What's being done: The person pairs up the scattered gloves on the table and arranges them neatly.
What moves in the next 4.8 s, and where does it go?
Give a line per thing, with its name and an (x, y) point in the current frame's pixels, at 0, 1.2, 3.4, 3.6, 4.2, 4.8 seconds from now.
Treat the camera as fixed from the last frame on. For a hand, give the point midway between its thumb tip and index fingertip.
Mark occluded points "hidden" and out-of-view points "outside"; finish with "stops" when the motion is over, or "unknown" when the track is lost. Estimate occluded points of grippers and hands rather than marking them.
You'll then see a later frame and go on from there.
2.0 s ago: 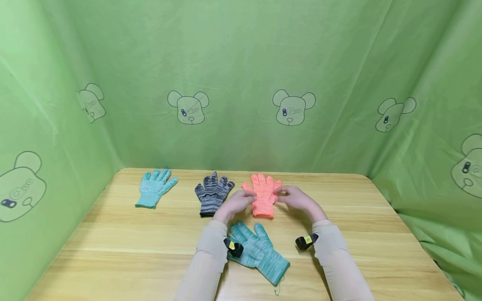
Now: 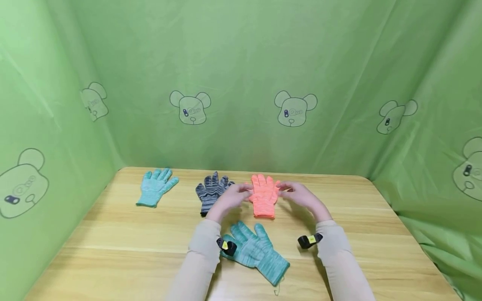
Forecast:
left hand: (265, 189) (244, 183) (178, 171) (175, 173) (173, 180) (172, 183)
right hand: (289, 189) (285, 187) (268, 227) (267, 234) (268, 248) (276, 253)

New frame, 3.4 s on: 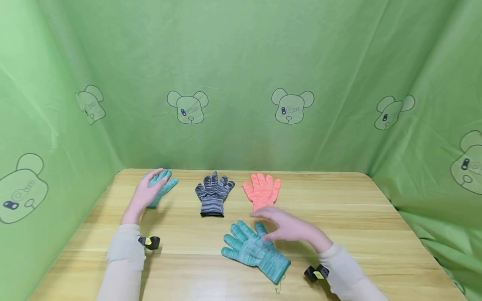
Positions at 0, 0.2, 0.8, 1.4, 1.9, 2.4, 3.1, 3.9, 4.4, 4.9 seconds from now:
teal knit glove with loose thread: (258, 250) (258, 250) (258, 250) (265, 253) (277, 255) (288, 254) (299, 246) (305, 231) (304, 222) (304, 218)
left hand: (177, 171) (174, 174) (172, 180) (171, 184) (169, 188) (168, 191) (168, 193) (166, 198) stops
right hand: (267, 225) (267, 232) (268, 247) (276, 251) (288, 251) (298, 250) (311, 241) (317, 229) (317, 225) (317, 222)

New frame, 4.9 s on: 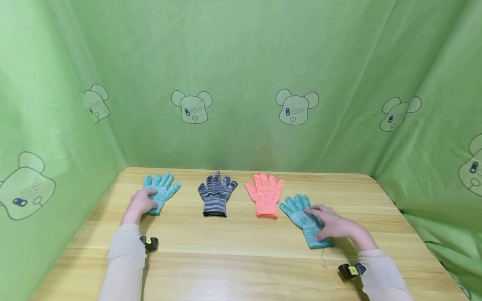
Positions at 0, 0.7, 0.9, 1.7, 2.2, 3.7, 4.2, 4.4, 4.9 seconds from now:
teal knit glove: (159, 193) (160, 194) (160, 194) (160, 193) (164, 190) (173, 178) (175, 177) (176, 176) (180, 174)
teal knit glove with loose thread: (307, 220) (307, 217) (306, 215) (307, 211) hidden (308, 206) (308, 202) stops
left hand: (170, 198) (171, 199) (171, 199) (171, 196) (175, 192) (184, 180) (186, 179) (187, 178) (190, 177)

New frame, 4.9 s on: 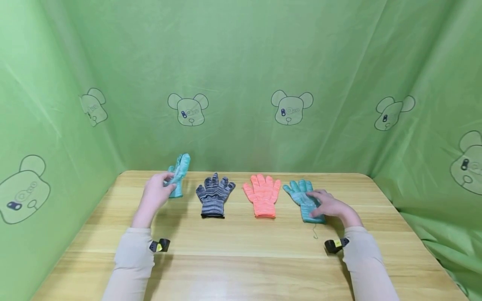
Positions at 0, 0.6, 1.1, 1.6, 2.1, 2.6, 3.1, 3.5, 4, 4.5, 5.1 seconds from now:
teal knit glove: (178, 176) (184, 175) (190, 175) (199, 176) (206, 177) (208, 177) (214, 177) (219, 174) (226, 171) (238, 170) (249, 169)
left hand: (187, 178) (193, 178) (200, 179) (209, 180) (216, 182) (217, 182) (223, 183) (228, 179) (236, 176) (247, 174) (257, 173)

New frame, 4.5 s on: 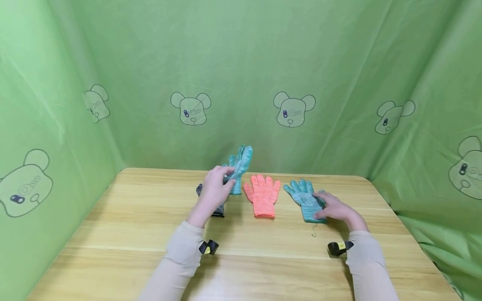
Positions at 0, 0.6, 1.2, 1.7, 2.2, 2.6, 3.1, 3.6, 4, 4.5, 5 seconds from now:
teal knit glove: (239, 170) (251, 169) (262, 169) (270, 169) (277, 171) (282, 174) (289, 177) (295, 179) (298, 181) (304, 182) (311, 185)
left hand: (248, 174) (258, 173) (269, 173) (277, 174) (284, 176) (290, 179) (297, 181) (304, 184) (307, 186) (312, 186) (318, 190)
right hand: (323, 204) (323, 204) (322, 204) (323, 204) (323, 205) (323, 204) (323, 203) (326, 197) (328, 189) (327, 179) (329, 180)

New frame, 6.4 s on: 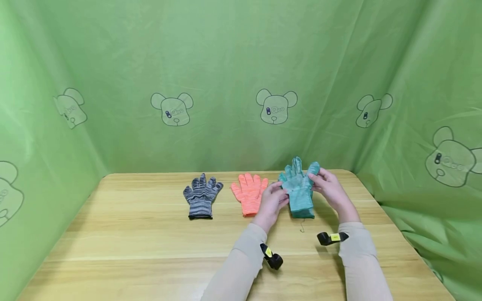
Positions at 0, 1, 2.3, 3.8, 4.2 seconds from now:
teal knit glove: (298, 185) (300, 192) (300, 194) stops
left hand: (296, 185) (299, 192) (300, 195) (297, 195) (296, 193)
right hand: (319, 175) (319, 179) (322, 181) (324, 189) (326, 188)

